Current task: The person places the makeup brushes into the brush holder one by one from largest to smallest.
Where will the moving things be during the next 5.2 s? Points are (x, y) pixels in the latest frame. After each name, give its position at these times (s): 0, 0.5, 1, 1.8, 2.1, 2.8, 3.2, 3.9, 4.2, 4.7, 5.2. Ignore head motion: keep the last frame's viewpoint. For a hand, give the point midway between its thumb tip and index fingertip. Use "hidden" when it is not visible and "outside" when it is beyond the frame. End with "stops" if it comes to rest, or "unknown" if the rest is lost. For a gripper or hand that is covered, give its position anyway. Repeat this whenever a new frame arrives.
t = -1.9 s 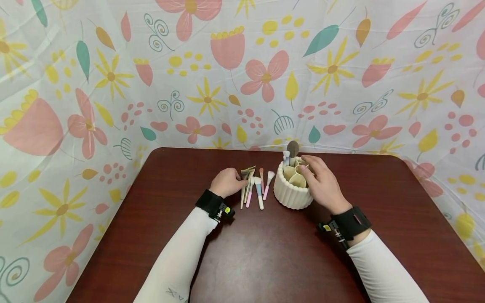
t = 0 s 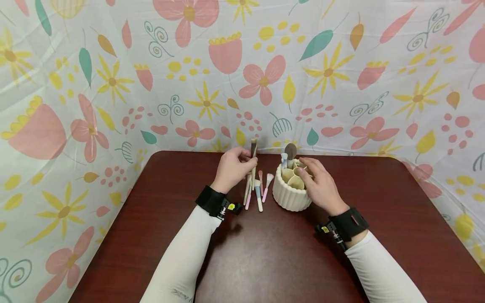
flat makeup brush with beige handle: (253, 162) (269, 158) (276, 158) (285, 168) (285, 170) (287, 177) stops
flat gold makeup brush: (247, 189) (247, 189) (247, 189) (247, 189) (247, 189) (247, 189) (247, 189) (247, 186) (247, 186) (243, 184) (240, 181)
left hand: (261, 159) (275, 154) (281, 154) (291, 167) (293, 171) (272, 161) (257, 164) (256, 181) (254, 183) (250, 182) (248, 182)

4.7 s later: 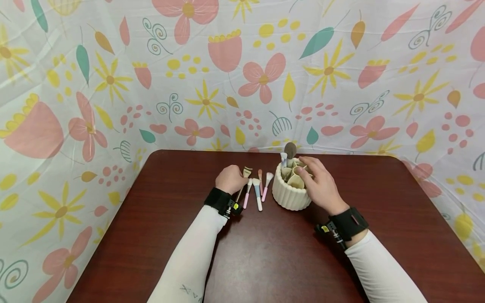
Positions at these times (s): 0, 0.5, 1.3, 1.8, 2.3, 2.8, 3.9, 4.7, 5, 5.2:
flat gold makeup brush: (243, 183) (239, 180) (244, 171) (252, 159) (264, 156) (272, 158) (283, 167) stops
left hand: (250, 182) (248, 181) (251, 170) (261, 156) (269, 154) (278, 156) (290, 167) (281, 162) (272, 160) (267, 163)

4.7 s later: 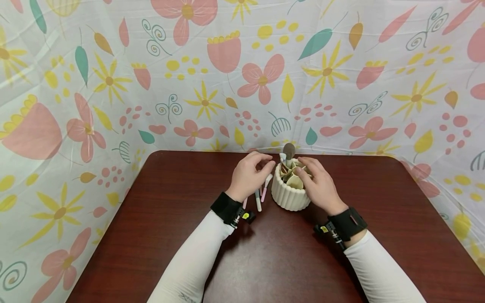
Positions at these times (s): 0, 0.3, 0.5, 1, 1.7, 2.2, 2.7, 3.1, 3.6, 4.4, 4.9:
pink makeup brush with white bristles: (245, 203) (245, 203) (245, 203) (245, 203) (246, 194) stops
left hand: (280, 162) (271, 161) (266, 163) (256, 184) (254, 191) stops
right hand: (305, 163) (305, 163) (305, 163) (305, 163) (305, 163) (306, 162) (311, 164) (314, 167) (313, 160) (312, 163) (310, 166)

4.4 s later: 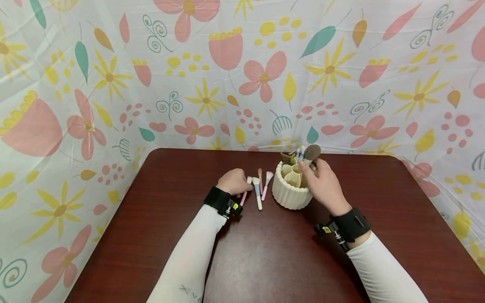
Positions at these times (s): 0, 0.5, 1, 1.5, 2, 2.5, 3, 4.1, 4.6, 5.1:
pink makeup brush with white bristles: (246, 191) (246, 191) (246, 191) (246, 186) (258, 166) (269, 159) (277, 161) (281, 168) stops
left hand: (254, 190) (254, 190) (253, 191) (254, 186) (264, 163) (275, 157) (283, 161) (290, 172) (282, 163) (267, 166)

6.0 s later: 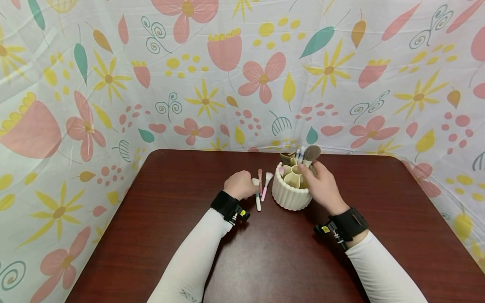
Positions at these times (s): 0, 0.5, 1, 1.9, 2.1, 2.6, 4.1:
blue and white makeup brush: (257, 194) (253, 193) (248, 191) (252, 179) (258, 172) (266, 163) (281, 168)
left hand: (264, 191) (260, 191) (258, 190) (262, 176) (264, 172) (274, 161) (287, 170)

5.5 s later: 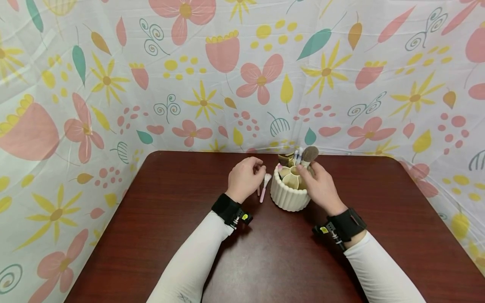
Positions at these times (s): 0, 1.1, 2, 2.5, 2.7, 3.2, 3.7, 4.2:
small slim pink makeup brush: (264, 189) (264, 188) (263, 185) (263, 166) (264, 160) (269, 159) (274, 162) (281, 167)
left hand: (271, 165) (271, 191) (267, 190) (269, 173) (272, 167) (276, 164) (282, 166) (288, 173)

